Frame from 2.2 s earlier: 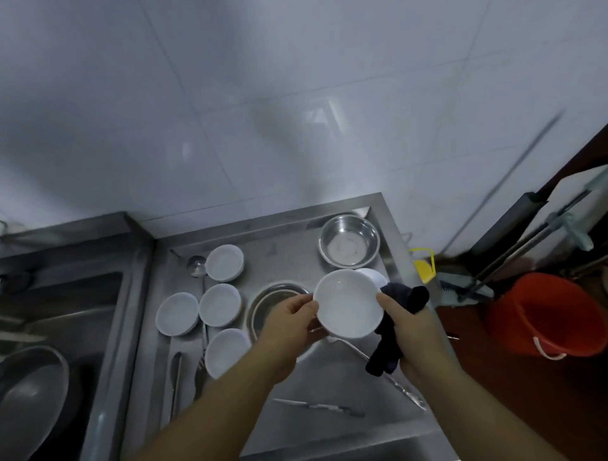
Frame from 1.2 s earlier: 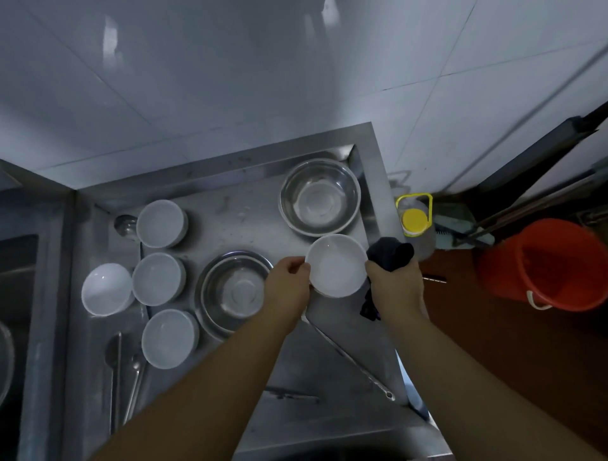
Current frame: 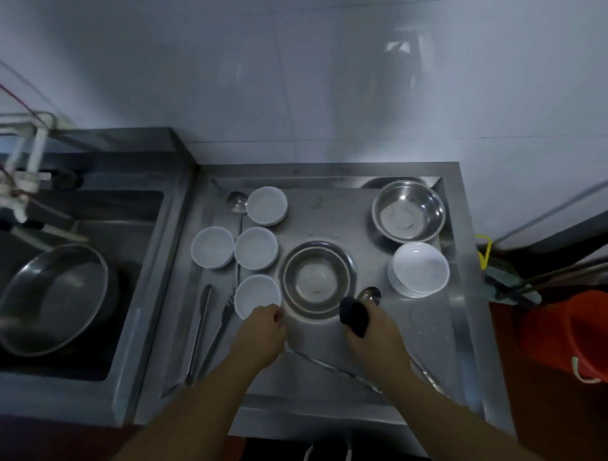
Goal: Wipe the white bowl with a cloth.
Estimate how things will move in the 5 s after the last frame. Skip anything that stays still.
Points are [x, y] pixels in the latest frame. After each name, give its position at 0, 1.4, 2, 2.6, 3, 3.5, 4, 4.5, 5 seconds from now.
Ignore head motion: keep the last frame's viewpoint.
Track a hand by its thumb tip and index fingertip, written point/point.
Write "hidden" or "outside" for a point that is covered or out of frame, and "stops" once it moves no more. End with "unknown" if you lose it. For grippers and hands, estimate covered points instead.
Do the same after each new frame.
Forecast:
dark cloth: [353, 315] [267, 292] [219, 298] [120, 287] [110, 358] [121, 284] [99, 349] [93, 376] [147, 334]
white bowl: [257, 296] [251, 291] [221, 290] [126, 277] [102, 270] [102, 248] [96, 265] [120, 275] [142, 227]
left hand: [284, 322]/[283, 318] [236, 303]/[237, 302] [192, 292]/[223, 286] [23, 255]/[141, 250] [13, 292]/[89, 220] [5, 314]/[121, 233] outside/[84, 217] [76, 354]/[80, 227] [53, 258]/[110, 251]
right hand: [348, 326]/[353, 313] [267, 281]/[274, 263] [217, 315]/[209, 268] [139, 300]/[72, 256] [77, 291]/[65, 290] [111, 251]/[113, 250] [56, 283]/[53, 266] [33, 251]/[33, 268] [128, 236]/[114, 235]

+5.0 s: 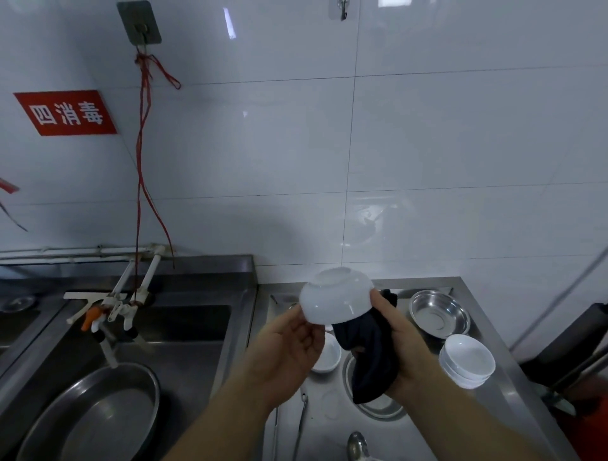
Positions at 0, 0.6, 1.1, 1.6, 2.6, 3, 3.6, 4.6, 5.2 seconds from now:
dark cloth: [371, 350] [365, 287] [360, 270] [377, 317] [374, 330] [366, 314] [397, 332] [470, 426] outside
white bowl: [335, 296] [331, 315] [345, 323] [344, 306] [356, 286] [348, 281] [364, 306] [421, 378] [480, 445]
left hand: [308, 308]/[325, 308] [324, 302]/[333, 294] [333, 321]/[348, 307] [335, 310]/[350, 276] [356, 311]/[371, 287] [348, 298]/[357, 287] [379, 333]/[376, 340] [384, 361]/[396, 359] [451, 422]/[456, 420]
right hand: [369, 287]/[341, 293] [362, 278]/[362, 267] [353, 267]/[346, 261] [368, 269]/[349, 278] [369, 285]/[351, 286] [376, 283]/[366, 281] [392, 283]/[383, 290] [453, 375]/[442, 372] [522, 457]/outside

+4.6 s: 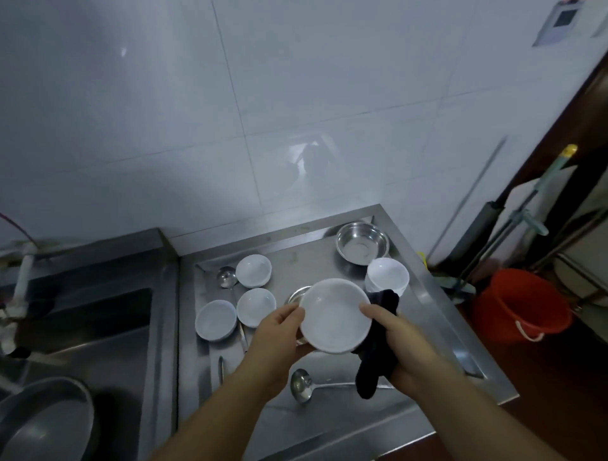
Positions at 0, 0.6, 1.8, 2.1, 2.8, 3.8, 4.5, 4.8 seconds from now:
dark cloth: [376, 347] [439, 379] [441, 322] [440, 326] [390, 312] [284, 326] [285, 330] [267, 325]
white bowl: [334, 316] [396, 350] [412, 324] [411, 329] [413, 323] stops
white bowl: [216, 320] [216, 320] [216, 320] [216, 320] [216, 320] [216, 320] [208, 333] [227, 335]
left hand: [299, 309]/[309, 305] [369, 341]/[374, 338] [389, 325]/[389, 320] [387, 329]/[386, 323] [342, 335]/[336, 326] [213, 334]/[211, 350] [198, 349]/[200, 352] [215, 350]/[218, 347]
right hand: [359, 307]/[352, 305] [425, 352]/[432, 353] [441, 328]/[439, 318] [440, 331]/[439, 319] [392, 325]/[393, 319] [288, 331]/[288, 325] [281, 340]/[286, 332] [267, 310]/[262, 302]

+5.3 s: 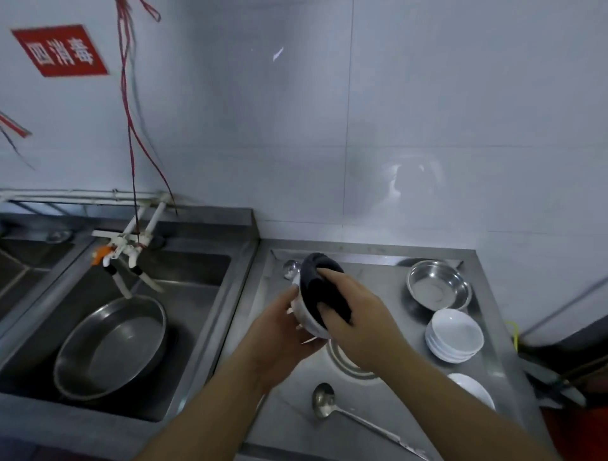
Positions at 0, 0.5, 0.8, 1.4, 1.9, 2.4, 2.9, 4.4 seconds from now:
dark cloth: [323, 288] [294, 275] [265, 302] [242, 272] [286, 315] [306, 283] [320, 315] [277, 247]
white bowl: [308, 309] [287, 286] [245, 274] [233, 260] [262, 266] [280, 264] [297, 275] [281, 297]
left hand: [303, 288]/[324, 296] [277, 262]/[311, 269] [237, 263]/[260, 252] [228, 261]/[258, 241] [257, 271]/[274, 230] [278, 278]/[284, 222] [296, 316]/[300, 236] [278, 267]/[295, 256]
right hand: [321, 304]/[316, 270] [303, 290]/[272, 265] [256, 278]/[249, 281] [231, 253]/[221, 247] [266, 267]/[255, 274] [301, 253]/[279, 248] [307, 238]/[287, 261] [261, 266]/[268, 241]

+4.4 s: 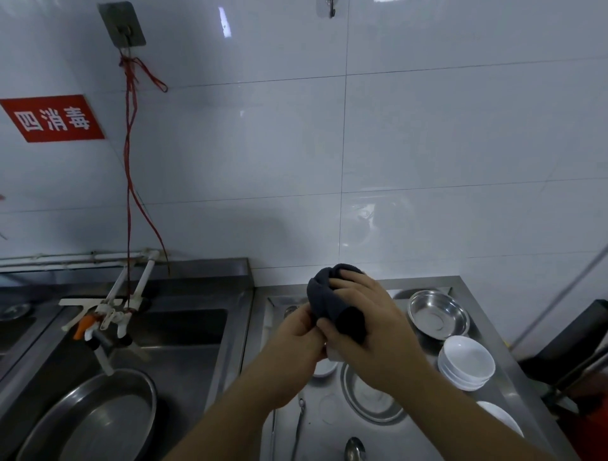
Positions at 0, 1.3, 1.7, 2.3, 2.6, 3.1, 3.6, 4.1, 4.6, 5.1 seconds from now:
dark cloth: [333, 299] [372, 340] [373, 339] [361, 312] [353, 351] [358, 406] [433, 439] [573, 442] outside [553, 441]
white bowl: [332, 350] [349, 300] [345, 305] [329, 301] [320, 316] [331, 356] [396, 387] [512, 412] [530, 444] [505, 430]
left hand: [327, 319]/[342, 305] [339, 308]/[350, 286] [331, 297]/[338, 285] [343, 325]/[350, 335] [337, 347]/[337, 358] [304, 346]/[305, 324] [361, 375]/[366, 367] [481, 397]/[483, 391] [498, 425]/[493, 419] [472, 419]/[475, 414]
right hand: [321, 320]/[321, 294] [362, 288]/[341, 294] [367, 293]/[351, 300] [364, 281]/[353, 282] [350, 294]/[348, 305] [355, 346]/[358, 349] [430, 383]/[430, 385] [547, 418]/[553, 409] [567, 455]/[580, 443] [541, 438]/[549, 435]

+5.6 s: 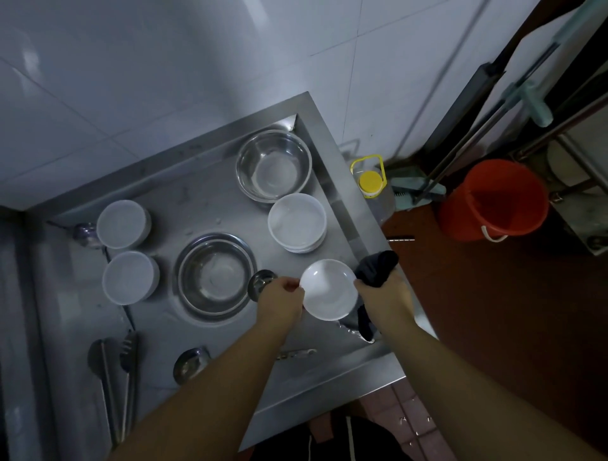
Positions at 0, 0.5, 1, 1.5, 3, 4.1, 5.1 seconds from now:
dark cloth: [373, 280] [336, 276] [189, 296] [151, 286] outside outside outside
white bowl: [329, 289] [313, 292] [313, 292] [313, 292] [313, 292] [313, 292] hidden
white bowl: [130, 278] [130, 278] [130, 278] [130, 278] outside outside outside
left hand: [299, 290]/[301, 282] [250, 319]/[250, 306] [127, 348]/[131, 334] [109, 297]/[112, 309] outside unknown
right hand: [357, 281]/[373, 272] [310, 282]/[331, 281] [181, 313]/[197, 299] [142, 297]/[159, 286] outside outside outside

